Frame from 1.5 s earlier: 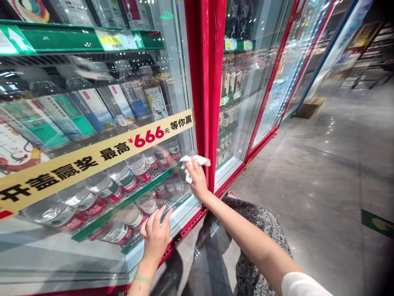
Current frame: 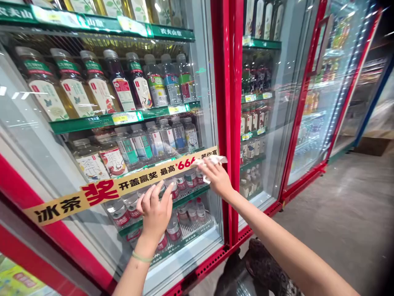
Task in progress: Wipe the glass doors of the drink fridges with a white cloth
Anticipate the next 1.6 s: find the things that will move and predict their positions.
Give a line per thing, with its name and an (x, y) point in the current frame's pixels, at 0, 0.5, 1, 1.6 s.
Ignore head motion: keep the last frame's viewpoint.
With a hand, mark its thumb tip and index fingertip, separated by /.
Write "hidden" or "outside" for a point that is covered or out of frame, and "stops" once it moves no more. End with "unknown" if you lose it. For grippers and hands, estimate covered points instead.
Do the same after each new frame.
white cloth: (211, 161) (208, 152) (214, 141) (196, 142)
left hand: (169, 195)/(172, 184) (163, 194)/(167, 180) (162, 195)/(166, 180) (159, 197)/(162, 182)
right hand: (208, 174)/(197, 163) (206, 165)/(198, 152) (206, 158)/(197, 143) (195, 159)/(182, 145)

